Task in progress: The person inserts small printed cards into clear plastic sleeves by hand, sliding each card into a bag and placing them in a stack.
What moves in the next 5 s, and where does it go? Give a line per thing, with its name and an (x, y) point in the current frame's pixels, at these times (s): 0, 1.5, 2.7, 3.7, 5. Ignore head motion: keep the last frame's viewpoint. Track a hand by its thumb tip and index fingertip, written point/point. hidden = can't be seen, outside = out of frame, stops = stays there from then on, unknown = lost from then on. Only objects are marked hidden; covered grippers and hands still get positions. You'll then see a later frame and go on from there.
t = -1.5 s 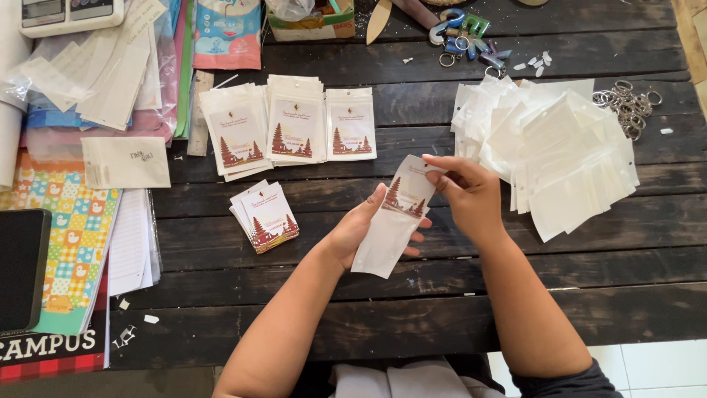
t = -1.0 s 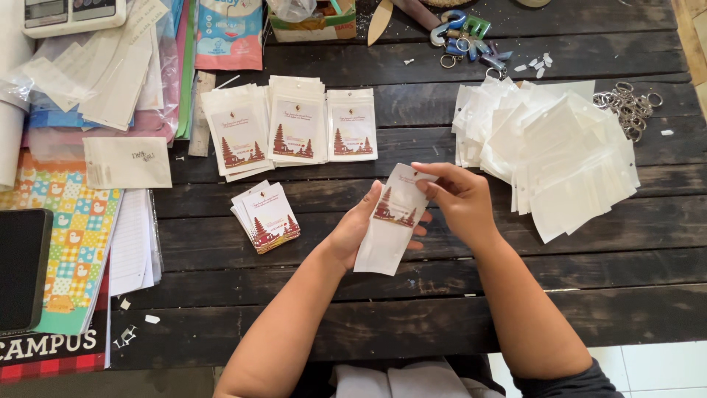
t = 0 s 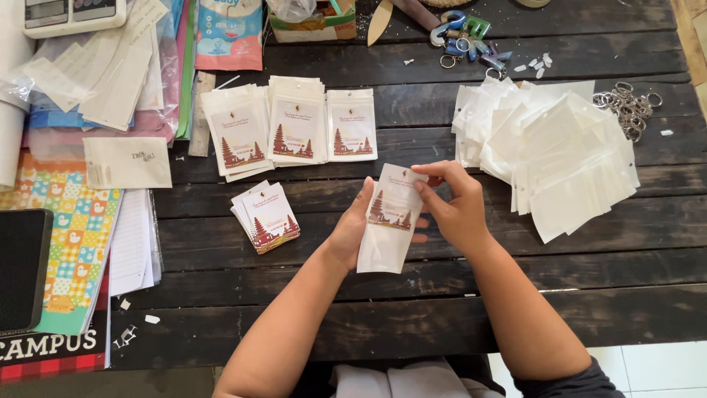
printed temple card: (397, 198) (386, 235) (383, 241) (398, 233) (403, 226)
clear plastic sleeve with white back: (387, 231) (387, 231) (384, 233) (399, 224) (403, 218)
left hand: (371, 177)/(419, 190) (370, 174)/(415, 176) (369, 179)/(406, 177) (389, 184)/(406, 184) (387, 184)/(400, 193)
right hand: (414, 184)/(415, 167) (400, 206)/(402, 200) (387, 216)/(392, 213) (411, 190)/(415, 180) (422, 172)/(415, 186)

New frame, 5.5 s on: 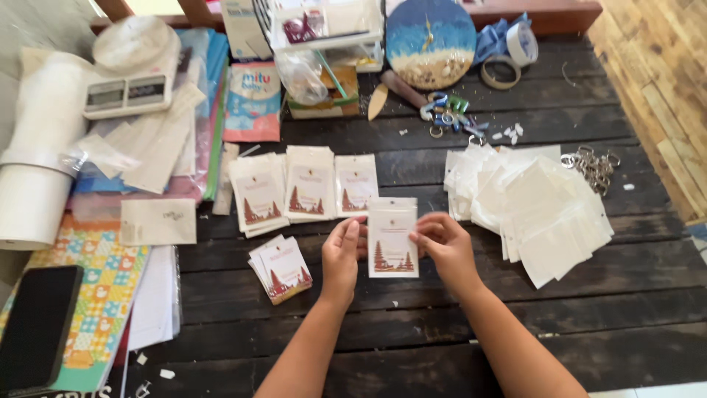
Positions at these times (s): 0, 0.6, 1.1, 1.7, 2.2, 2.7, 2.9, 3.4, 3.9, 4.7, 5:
printed temple card: (393, 244) (368, 183) (355, 189) stops
clear plastic sleeve with white back: (393, 238) (366, 177) (355, 184) stops
clear plastic sleeve with white back: hidden hidden hidden hidden (551, 253) (551, 253) (548, 252) (506, 257) (399, 284) (393, 284) (392, 281)
left hand: (354, 224)/(365, 218) (351, 230)/(352, 213) (359, 232)/(363, 218) (365, 237)/(375, 229) (474, 286)/(489, 271) (537, 313)/(541, 286) (536, 315)/(540, 286) (461, 291)/(476, 281) (389, 330)/(390, 327) (289, 276)/(287, 261) (250, 261)/(249, 247)
right hand: (411, 234)/(418, 222) (384, 172)/(383, 167) (365, 185)/(369, 174) (395, 211)/(389, 205) (573, 244)/(575, 235) (557, 255)/(578, 240) (559, 249)/(579, 246) (524, 237)/(537, 217) (403, 267)/(402, 254) (368, 247)/(364, 239) (305, 258)/(304, 239)

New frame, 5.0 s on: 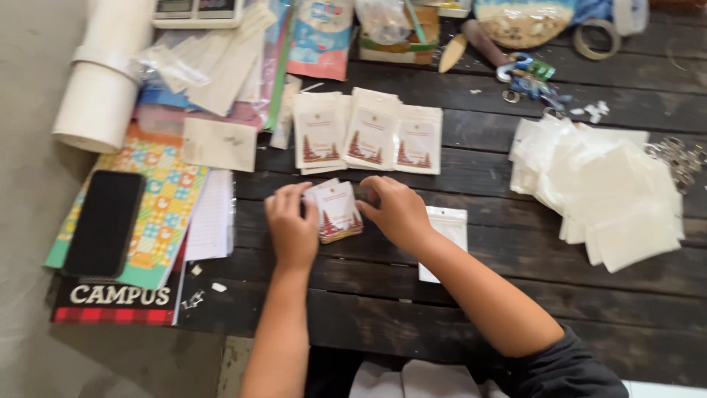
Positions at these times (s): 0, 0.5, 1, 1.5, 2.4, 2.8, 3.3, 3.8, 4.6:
clear plastic sleeve with white back: (444, 243) (444, 243) (444, 243) (444, 243) (442, 236) (436, 230) (451, 227) (449, 236) (448, 236)
printed temple card: (338, 209) (339, 206) (346, 200) (444, 195) (468, 192) (475, 202) (506, 215) (483, 227) (479, 228)
left hand: (309, 199)/(310, 185) (315, 200)/(314, 190) (301, 193)/(305, 189) (356, 204)/(360, 192) (432, 220)/(428, 202) (445, 203)/(443, 200) (459, 203)/(466, 198) (452, 212)/(465, 194) (435, 191)/(462, 194)
right hand: (361, 206)/(363, 187) (354, 206)/(357, 191) (362, 200)/(365, 188) (459, 200)/(464, 189) (476, 197)/(487, 183) (486, 194)/(491, 186) (502, 190)/(493, 191) (465, 205)/(469, 196) (472, 206)/(469, 208)

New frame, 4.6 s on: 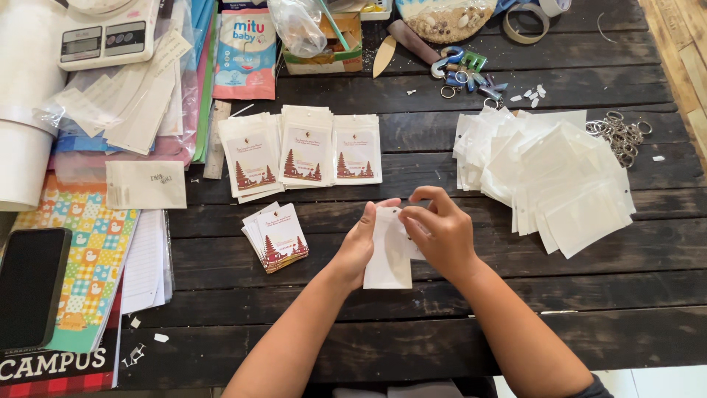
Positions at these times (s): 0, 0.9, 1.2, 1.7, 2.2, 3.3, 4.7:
printed temple card: (416, 237) (449, 246) (429, 224) (425, 200) (421, 174) (419, 186) (420, 186)
left hand: (370, 202)/(402, 200) (388, 211)/(410, 210) (376, 202)/(403, 200) (371, 203)/(394, 192) (380, 205)/(410, 203) (380, 202)/(413, 213) (380, 200)/(413, 213)
right hand: (409, 213)/(405, 216) (413, 233)/(410, 232) (392, 208)/(389, 201) (433, 200)/(437, 182) (434, 180)/(451, 158) (434, 187)/(445, 162) (424, 200)/(439, 158)

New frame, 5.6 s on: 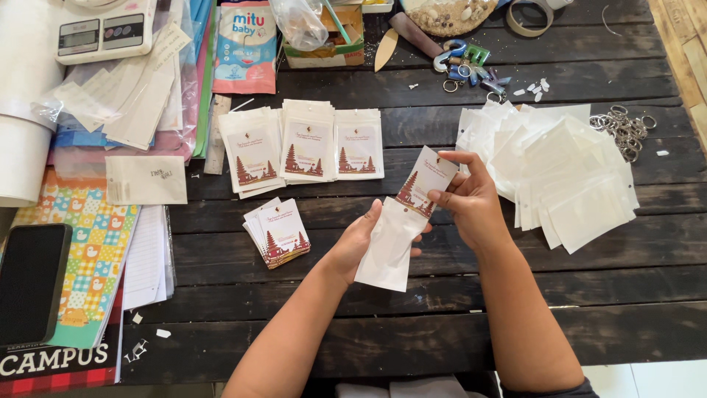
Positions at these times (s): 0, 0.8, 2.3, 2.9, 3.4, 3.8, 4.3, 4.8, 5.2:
left hand: (384, 197)/(418, 211) (374, 191)/(407, 196) (389, 202)/(426, 216) (386, 201)/(425, 215) (383, 199)/(424, 215) (385, 201)/(425, 216) (382, 196)/(424, 212) (385, 201)/(423, 210) (384, 200)/(424, 206)

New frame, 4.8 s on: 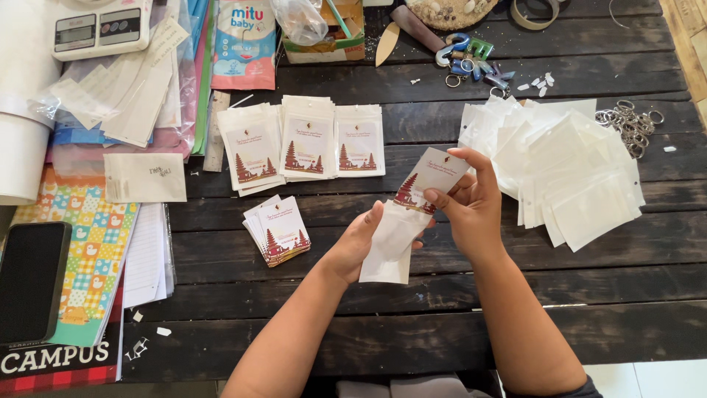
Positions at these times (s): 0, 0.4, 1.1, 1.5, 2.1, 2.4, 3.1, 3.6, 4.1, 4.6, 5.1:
printed temple card: (431, 181) (431, 183) (444, 175) (427, 191) (426, 188) (428, 188) (439, 174) (432, 183) (415, 194) (413, 198) (416, 193)
left hand: (384, 198)/(422, 208) (383, 197)/(423, 204) (379, 194)/(414, 196) (390, 203)/(421, 205) (386, 202)/(424, 211) (388, 205)/(422, 202) (387, 203)/(421, 202) (382, 199)/(419, 200) (378, 200)/(417, 206) (381, 198)/(425, 215) (374, 198)/(427, 216)
right hand: (429, 193)/(456, 152) (429, 196)/(454, 151) (440, 185)/(472, 148) (427, 197)/(446, 157) (424, 198)/(447, 158) (426, 199)/(450, 160) (434, 186)/(470, 152) (428, 195)/(457, 155) (419, 198)/(429, 159) (415, 199)/(426, 172) (420, 193)/(434, 170)

